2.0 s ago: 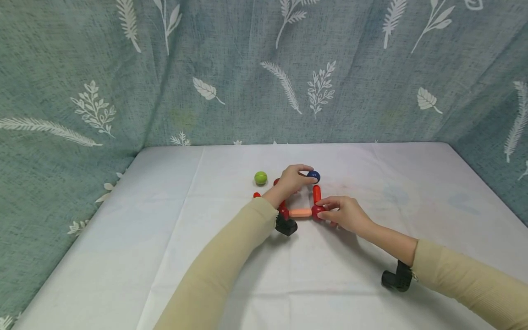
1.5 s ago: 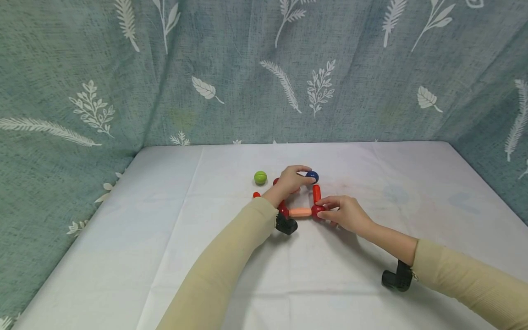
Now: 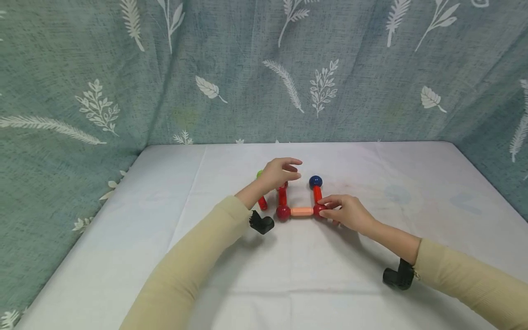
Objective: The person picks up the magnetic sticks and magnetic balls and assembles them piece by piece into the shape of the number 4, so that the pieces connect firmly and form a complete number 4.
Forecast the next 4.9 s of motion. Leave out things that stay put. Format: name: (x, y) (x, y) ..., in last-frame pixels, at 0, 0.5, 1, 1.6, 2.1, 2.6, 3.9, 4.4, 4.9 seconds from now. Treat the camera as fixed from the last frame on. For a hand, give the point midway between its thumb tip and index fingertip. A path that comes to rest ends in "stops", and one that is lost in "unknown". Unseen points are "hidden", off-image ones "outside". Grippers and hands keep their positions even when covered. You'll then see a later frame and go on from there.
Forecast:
red magnetic stick: (262, 203) (262, 203) (262, 203) (262, 203) (261, 203) (260, 212) (301, 232) (313, 231) (328, 228)
left hand: (291, 169) (256, 172) (257, 175) (254, 184) (249, 204) (249, 214) (290, 229) (302, 228) (308, 233)

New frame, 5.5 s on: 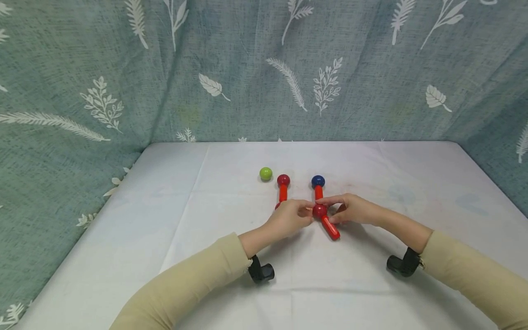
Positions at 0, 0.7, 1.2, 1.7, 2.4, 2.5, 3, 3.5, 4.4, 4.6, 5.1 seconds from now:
red magnetic stick: (330, 228) (327, 229) (323, 230) (316, 230) stops
magnetic stick and ball assembly: (309, 209) (302, 208) (299, 207) (296, 204) (296, 204) (295, 204) (296, 206) (296, 207) (306, 210) (296, 209) (295, 208)
left hand: (303, 213) (307, 226) (308, 228) (305, 234) (296, 230) (296, 230) (299, 229) (301, 230) (295, 213) (281, 183) (258, 164)

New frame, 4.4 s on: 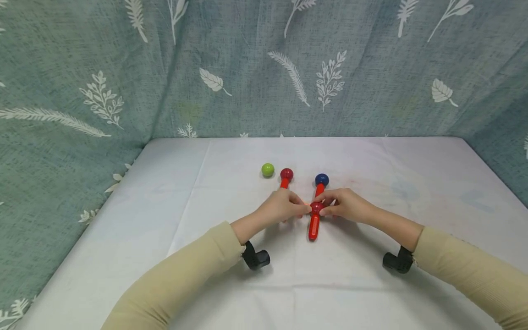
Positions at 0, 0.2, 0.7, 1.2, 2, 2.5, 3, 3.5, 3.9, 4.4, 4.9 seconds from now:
green magnetic ball: (267, 170) (267, 170) (267, 170) (268, 170) (270, 183) (284, 212) (298, 242) (301, 246) (307, 245) stops
left hand: (297, 210) (282, 180) (259, 161) (262, 169) (263, 182) (278, 212) (293, 243) (294, 246) (299, 247) (299, 248) (299, 243)

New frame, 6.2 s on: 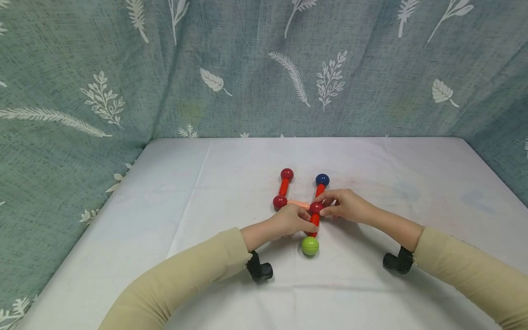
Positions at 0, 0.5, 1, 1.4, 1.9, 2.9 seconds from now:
blue magnetic ball: (323, 181) (323, 181) (323, 181) (318, 175) (313, 170) (312, 171)
green magnetic ball: (310, 246) (310, 247) (311, 247) (315, 241) (318, 234) (318, 234)
red magnetic stick: (314, 225) (314, 226) (314, 226) (316, 221) (317, 214) (317, 215)
left hand: (304, 228) (304, 235) (303, 238) (306, 233) (307, 222) (275, 198)
right hand: (308, 210) (308, 209) (307, 209) (307, 204) (306, 198) (302, 197)

